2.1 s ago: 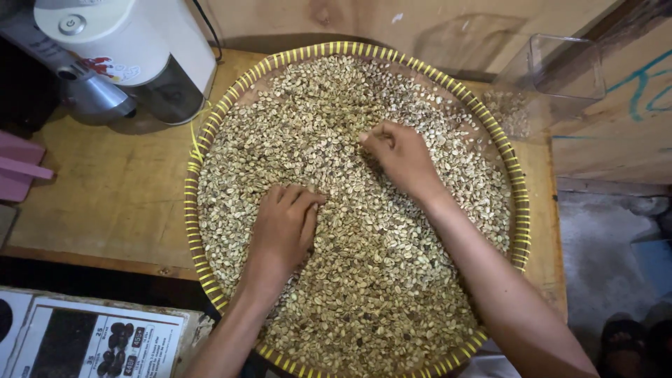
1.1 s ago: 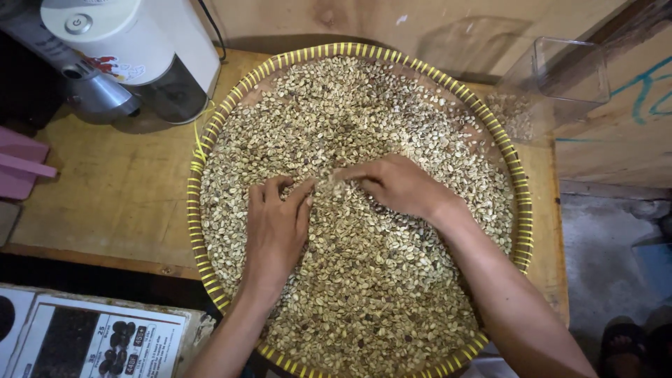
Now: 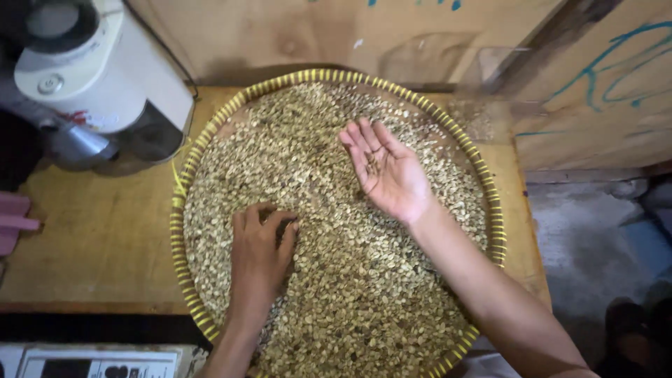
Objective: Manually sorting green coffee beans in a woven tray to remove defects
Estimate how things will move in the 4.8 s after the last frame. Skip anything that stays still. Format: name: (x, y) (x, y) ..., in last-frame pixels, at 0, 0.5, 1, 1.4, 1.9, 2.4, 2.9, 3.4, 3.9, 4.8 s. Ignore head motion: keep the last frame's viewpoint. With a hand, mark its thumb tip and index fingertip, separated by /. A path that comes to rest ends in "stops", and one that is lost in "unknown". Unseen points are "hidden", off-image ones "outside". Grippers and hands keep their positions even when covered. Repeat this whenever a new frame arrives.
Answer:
small handful of defective coffee beans: (374, 165) (388, 172) (456, 136) hidden hidden hidden hidden hidden hidden hidden
left hand: (293, 227)/(293, 215) (298, 228)/(300, 214) (300, 228)/(301, 216) (299, 228)/(299, 220) (298, 229)/(299, 218) (298, 229)/(297, 219) (298, 230)/(299, 219) (297, 233)/(300, 221) (290, 225)/(292, 211) (326, 241)/(345, 230)
right hand: (382, 125)/(361, 119) (387, 140)/(378, 136) (463, 95)/(471, 114) outside/(587, 25) outside/(584, 24) outside/(563, 19) outside/(557, 22) (494, 81)/(469, 89) (330, 155)/(310, 141) (412, 194)/(397, 199)

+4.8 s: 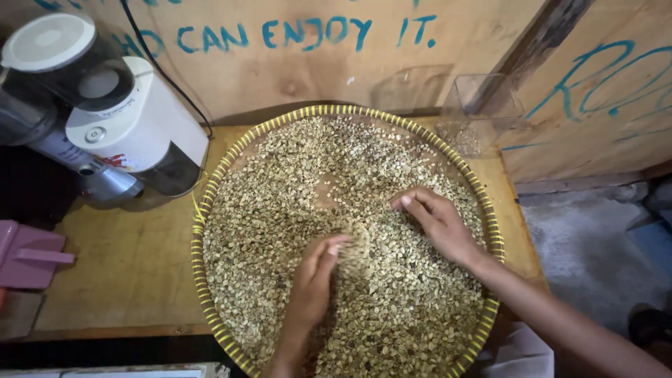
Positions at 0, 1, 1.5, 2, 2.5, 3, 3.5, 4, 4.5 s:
pile of green coffee beans: (344, 250) (351, 261) (351, 270) (355, 270) (362, 267) (362, 268) (352, 255) (352, 257) (365, 263)
left hand: (332, 248)/(349, 238) (306, 229)/(283, 209) (304, 250)/(309, 223) (287, 179)/(288, 169) (348, 213)/(370, 225) (311, 297)/(272, 246) outside/(283, 285) (284, 324)/(286, 247) (340, 251)/(332, 215)
right hand: (406, 201)/(393, 207) (340, 241)/(316, 201) (383, 247)/(358, 246) (393, 197)/(380, 168) (361, 187)/(349, 189) (408, 243)/(395, 220) (448, 348)/(410, 235) (407, 286)/(380, 206) (380, 238)/(348, 192)

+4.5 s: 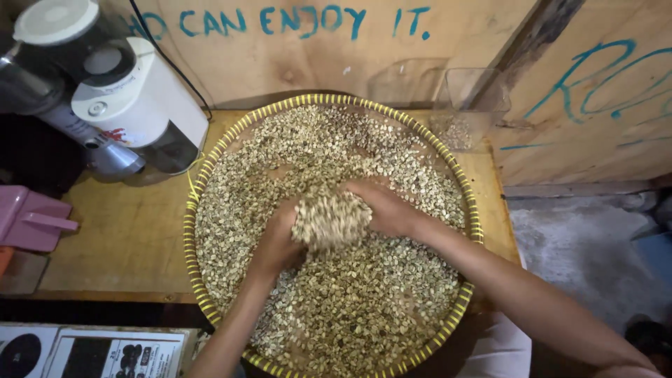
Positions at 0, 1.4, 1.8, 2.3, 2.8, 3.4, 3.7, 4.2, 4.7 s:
left hand: (323, 232)/(318, 198) (304, 234)/(311, 204) (320, 215)/(308, 193) (310, 256)/(322, 250) (342, 237)/(309, 190) (284, 163)/(257, 146) (265, 153)/(257, 139) (291, 163)/(298, 164) (328, 233)/(344, 232)
right hand: (361, 222)/(333, 175) (381, 237)/(359, 211) (355, 273)/(340, 197) (366, 240)/(351, 232) (364, 282)/(364, 213) (323, 190)/(327, 130) (287, 161)/(282, 134) (322, 252)/(316, 247) (375, 191)/(369, 168)

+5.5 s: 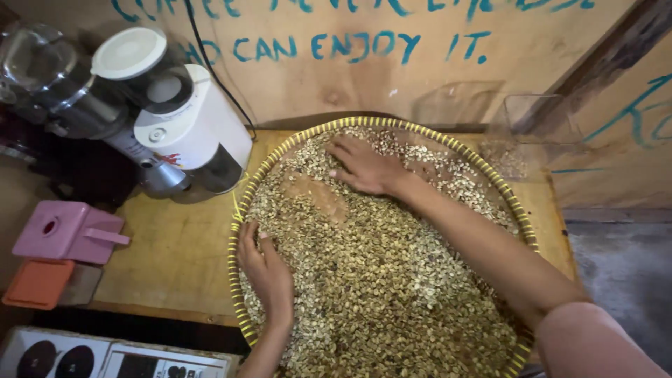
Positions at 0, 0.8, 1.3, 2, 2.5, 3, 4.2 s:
pile of green coffee beans: (378, 262) (380, 275) (383, 276) (381, 270) (385, 272) (379, 264) (381, 268)
left hand: (261, 238)/(254, 221) (338, 219)/(357, 222) (414, 319)/(370, 247) (337, 258)/(345, 238) (396, 362)/(375, 268) (326, 267)/(336, 198) (350, 226)/(340, 205)
right hand: (330, 173)/(323, 146) (375, 270)/(371, 286) (388, 297)/(368, 237) (414, 261)/(391, 245) (412, 334)/(401, 260) (417, 249)/(380, 189) (392, 339)/(387, 236)

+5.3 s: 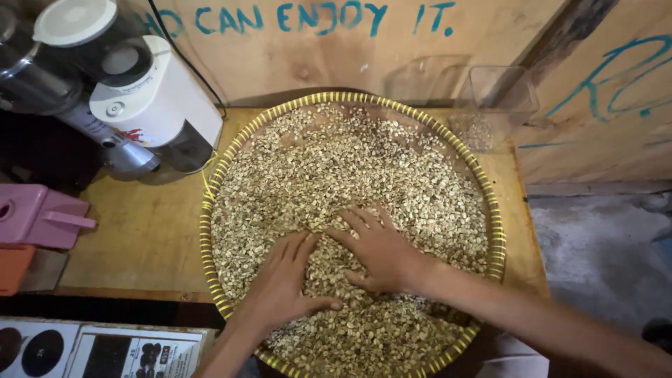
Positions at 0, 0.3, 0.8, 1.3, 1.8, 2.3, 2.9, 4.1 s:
pile of green coffee beans: (349, 237) (352, 241) (352, 244) (349, 236) (351, 231) (356, 233) (352, 237) (353, 256)
left hand: (345, 307)/(318, 234) (299, 260)/(304, 222) (290, 237)/(290, 216) (300, 192)/(270, 180) (309, 147)/(313, 142) (362, 232)/(361, 228) (348, 302)/(322, 214) (297, 222)/(289, 199)
right hand: (342, 275)/(320, 228) (337, 248)/(318, 213) (374, 269)/(361, 238) (378, 243)/(370, 173) (345, 195)/(323, 128) (342, 214)/(335, 182) (362, 294)/(344, 226) (397, 295)/(397, 228)

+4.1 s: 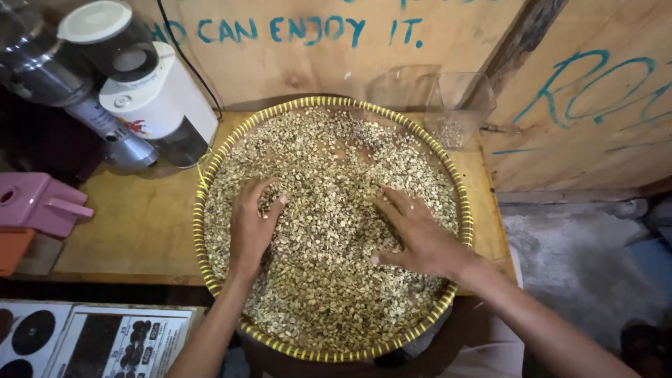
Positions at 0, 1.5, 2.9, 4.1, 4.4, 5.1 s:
left hand: (282, 197)/(275, 178) (284, 160)/(300, 157) (309, 221)/(299, 197) (309, 183)/(303, 158) (295, 180)/(283, 157) (289, 219)/(277, 190)
right hand: (371, 261)/(371, 203) (343, 207)/(312, 151) (326, 221)/(310, 199) (353, 291)/(341, 224) (338, 322)/(321, 251) (351, 297)/(335, 282)

